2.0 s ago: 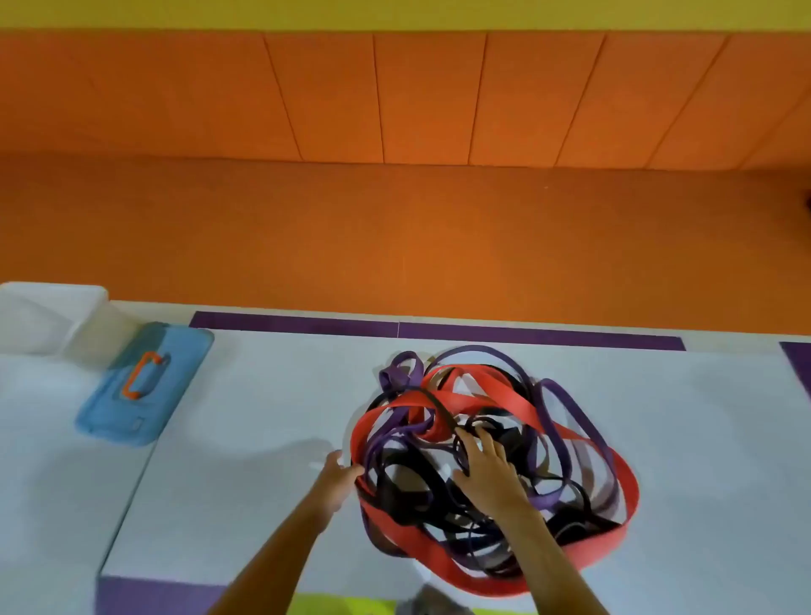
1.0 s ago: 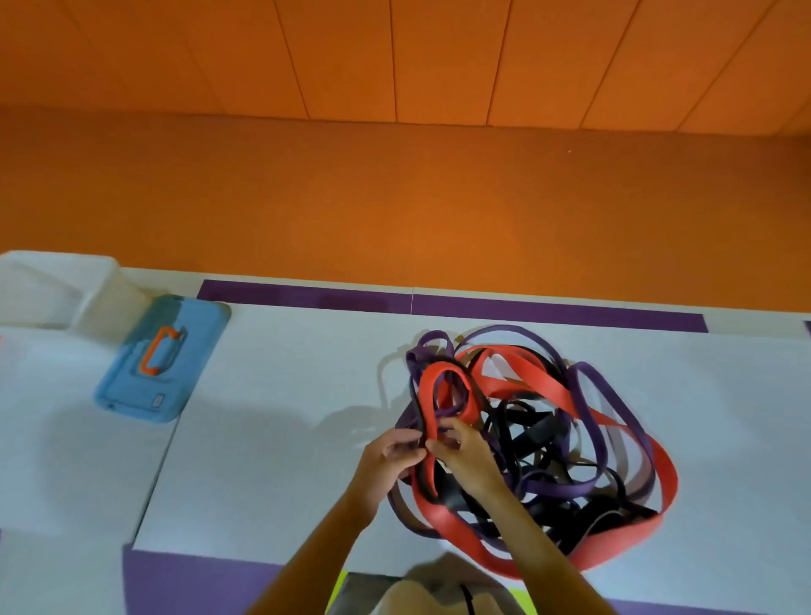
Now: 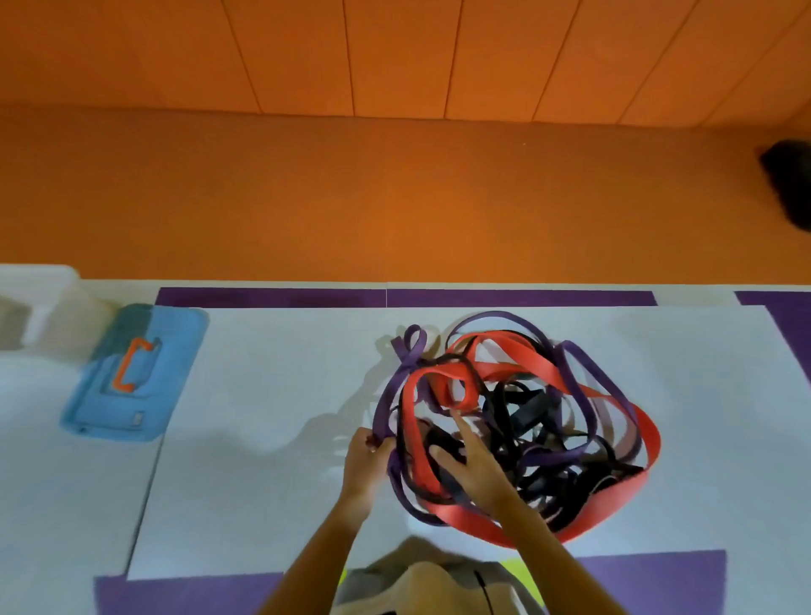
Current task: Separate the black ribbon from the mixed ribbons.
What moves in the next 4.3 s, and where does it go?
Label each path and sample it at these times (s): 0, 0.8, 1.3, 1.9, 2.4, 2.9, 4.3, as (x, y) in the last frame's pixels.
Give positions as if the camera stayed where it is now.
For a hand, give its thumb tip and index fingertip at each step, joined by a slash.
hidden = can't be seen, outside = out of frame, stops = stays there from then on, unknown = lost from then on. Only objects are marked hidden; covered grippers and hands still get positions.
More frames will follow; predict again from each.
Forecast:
black ribbon: (522, 444) (534, 436) (519, 451) (531, 443) (541, 427) (562, 438) (537, 450)
red ribbon: (520, 412) (543, 419) (529, 432) (535, 420) (554, 420) (561, 419) (552, 434)
purple ribbon: (469, 412) (426, 421) (422, 435) (459, 429) (470, 421) (487, 426) (485, 451)
left hand: (394, 445)/(394, 454) (318, 420)/(311, 417) (343, 444)/(330, 438) (420, 482)/(419, 422) (510, 459)/(484, 429) (537, 442)/(520, 442) (528, 519)/(519, 509)
right hand: (429, 454)/(444, 413) (541, 444)/(571, 423) (517, 457)/(540, 433) (526, 459)/(545, 432) (583, 403)/(605, 377) (593, 420)/(601, 402) (566, 516)/(558, 482)

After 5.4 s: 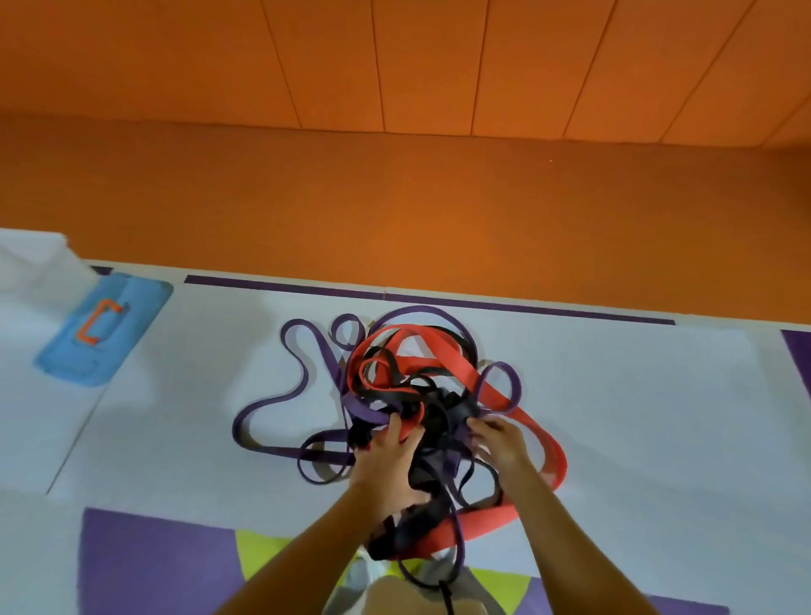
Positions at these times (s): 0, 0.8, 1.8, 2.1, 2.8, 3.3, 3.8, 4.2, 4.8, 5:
black ribbon: (418, 444) (413, 429) (410, 405) (408, 405) (392, 399) (372, 408) (370, 406) (374, 408) (365, 411) (363, 406)
red ribbon: (450, 399) (465, 390) (460, 399) (458, 400) (470, 409) (449, 418) stops
purple ribbon: (367, 412) (401, 410) (400, 420) (400, 421) (394, 425) (387, 432) (394, 430) stops
left hand: (428, 493)/(417, 424) (396, 441)/(413, 409) (384, 398)/(385, 370) (372, 412)/(370, 381) (378, 409)/(410, 364) (427, 444)/(412, 433) (436, 409)/(427, 417) (428, 408)/(425, 403) (427, 438)/(432, 430) (435, 437)/(436, 434)
right hand: (467, 430)/(470, 434) (550, 417)/(567, 401) (494, 466)/(489, 471) (532, 447)/(528, 428) (522, 485)/(532, 457) (483, 498)/(486, 494) (515, 491)/(513, 479) (488, 448)/(483, 433) (463, 402)/(468, 414) (470, 394)/(476, 397)

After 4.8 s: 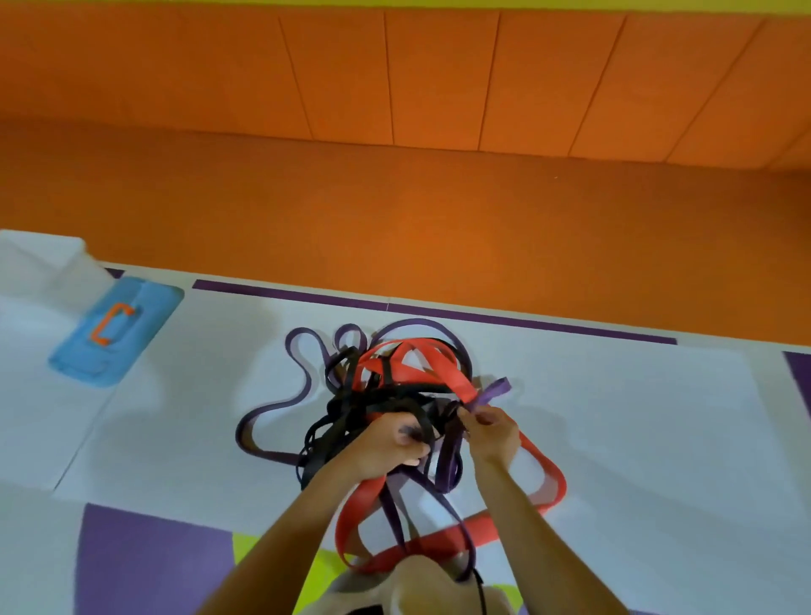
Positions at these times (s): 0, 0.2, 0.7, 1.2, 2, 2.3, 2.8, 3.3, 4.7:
black ribbon: (365, 418) (366, 414) (360, 418) (362, 421) (348, 410) (361, 409) (380, 413) (371, 421) (371, 421)
red ribbon: (444, 418) (444, 418) (444, 418) (444, 418) (444, 418) (444, 418) (444, 418) (461, 439) (465, 460)
purple ribbon: (393, 437) (394, 433) (388, 438) (395, 455) (380, 447) stops
left hand: (423, 447)/(429, 440) (431, 446)/(433, 443) (433, 415)/(432, 404) (410, 471)/(415, 447) (424, 432)/(429, 419) (395, 388)/(403, 389) (361, 406)/(335, 373) (388, 479)/(397, 480) (419, 541)/(409, 544)
right hand: (460, 413)/(465, 425) (468, 405)/(473, 408) (449, 424)/(423, 445) (477, 439)/(465, 441) (440, 386)/(437, 383) (446, 420)/(439, 407) (465, 493)/(467, 472) (495, 523)/(491, 506) (530, 523)/(534, 500)

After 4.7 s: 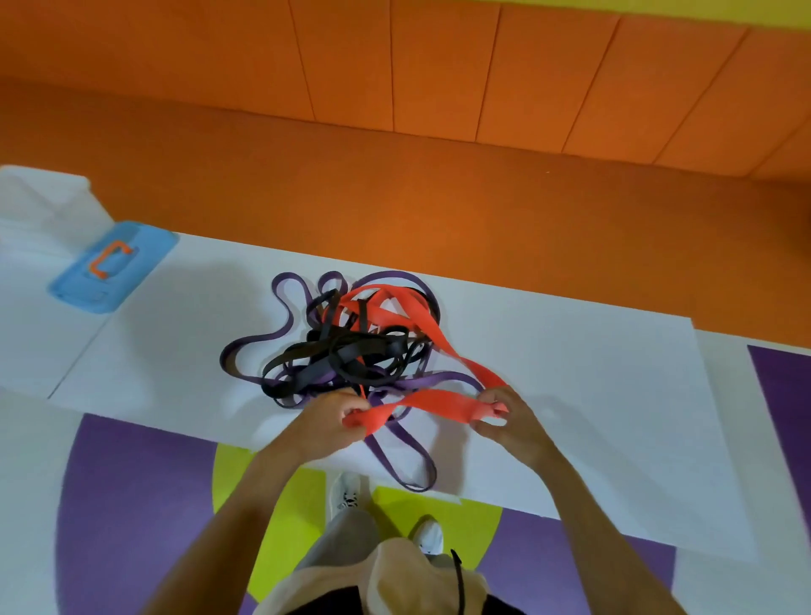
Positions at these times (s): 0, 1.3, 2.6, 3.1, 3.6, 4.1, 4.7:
black ribbon: (348, 353) (340, 338) (291, 310) (304, 301) (279, 306) (300, 319) (299, 319)
red ribbon: (424, 380) (386, 342) (346, 312) (357, 312) (387, 339) (407, 335) (407, 335)
left hand: (374, 426)/(366, 431) (327, 349)/(331, 333) (281, 273)/(276, 277) (282, 280)/(283, 283) (254, 277)/(252, 285) (285, 329)/(285, 303) (325, 340)/(345, 281)
right hand: (476, 430)/(480, 410) (436, 363)/(439, 362) (325, 320)/(323, 321) (363, 308)/(368, 311) (405, 369)/(406, 378) (356, 344)/(373, 307) (361, 341)/(356, 326)

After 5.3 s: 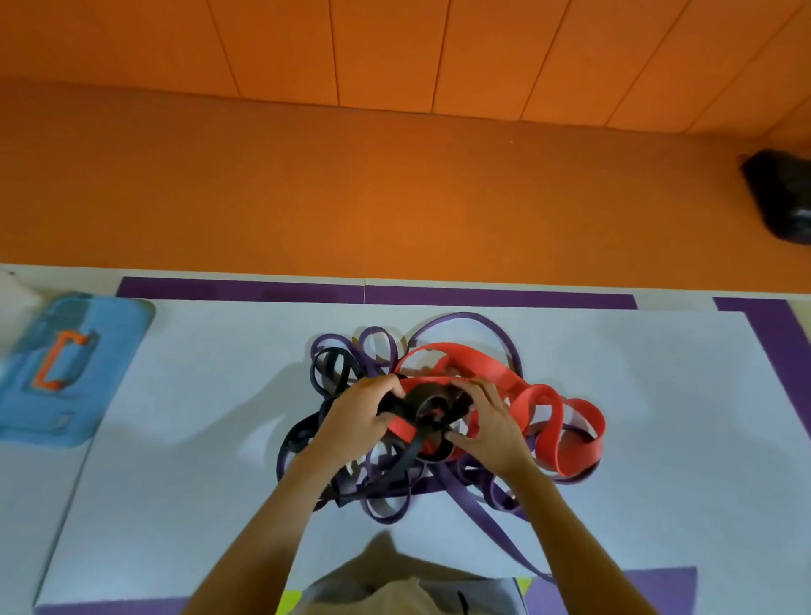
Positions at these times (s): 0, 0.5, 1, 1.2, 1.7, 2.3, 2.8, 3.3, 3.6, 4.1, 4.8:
black ribbon: (387, 418) (373, 443) (382, 447) (368, 431) (332, 426) (314, 438) (308, 450) (302, 438) stops
red ribbon: (513, 403) (496, 401) (507, 410) (507, 410) (485, 400) (470, 394) (469, 393) (483, 394) (500, 387) (523, 395) (574, 400)
left hand: (389, 409)/(402, 400) (330, 433)/(351, 428) (377, 466)/(393, 379) (440, 449)/(397, 342) (311, 404)/(301, 344) (294, 416)/(276, 360) (346, 443)/(327, 388) (401, 431)/(403, 377) (447, 416)/(462, 362) (504, 378)/(449, 365) (563, 409)/(555, 400)
right hand: (444, 431)/(451, 382) (423, 432)/(430, 367) (443, 399)/(453, 401) (419, 398)/(432, 403) (426, 417)/(423, 379) (371, 419)/(359, 395) (413, 436)/(411, 407) (487, 414)/(492, 402) (551, 446)/(554, 432) (563, 444)/(565, 436) (595, 417)/(600, 408)

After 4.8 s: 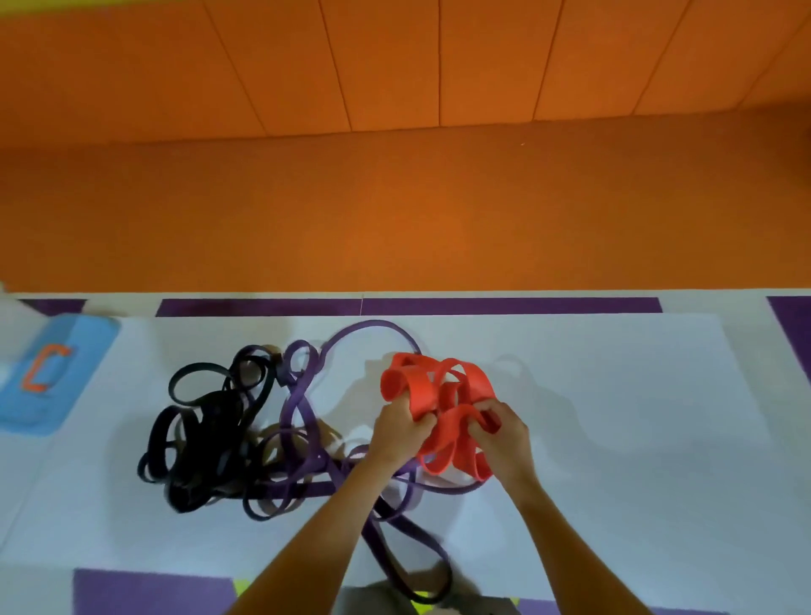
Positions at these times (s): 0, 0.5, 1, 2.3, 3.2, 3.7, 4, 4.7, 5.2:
black ribbon: (209, 434) (209, 434) (209, 434) (209, 434) (178, 427) (145, 424) (139, 411) (36, 377) (146, 422)
red ribbon: (444, 408) (564, 374) (516, 413) (529, 422) stops
purple ribbon: (336, 450) (336, 450) (336, 450) (336, 450) (312, 434) (319, 441) (294, 441) (271, 436) (271, 436)
left hand: (428, 416)/(424, 407) (560, 367)/(561, 370) (519, 433)/(482, 401) (286, 441)/(284, 429) (167, 452)/(161, 413) (140, 432)/(117, 398) (130, 421)/(111, 387) (34, 390)/outside (141, 439)/(151, 396)
right hand: (471, 426)/(468, 417) (593, 384)/(601, 376) (560, 464)/(557, 445) (288, 502)/(301, 424) (324, 439)/(309, 411) (319, 463)/(330, 418) (270, 468)/(267, 403) (257, 428)/(270, 422) (252, 425)/(246, 421)

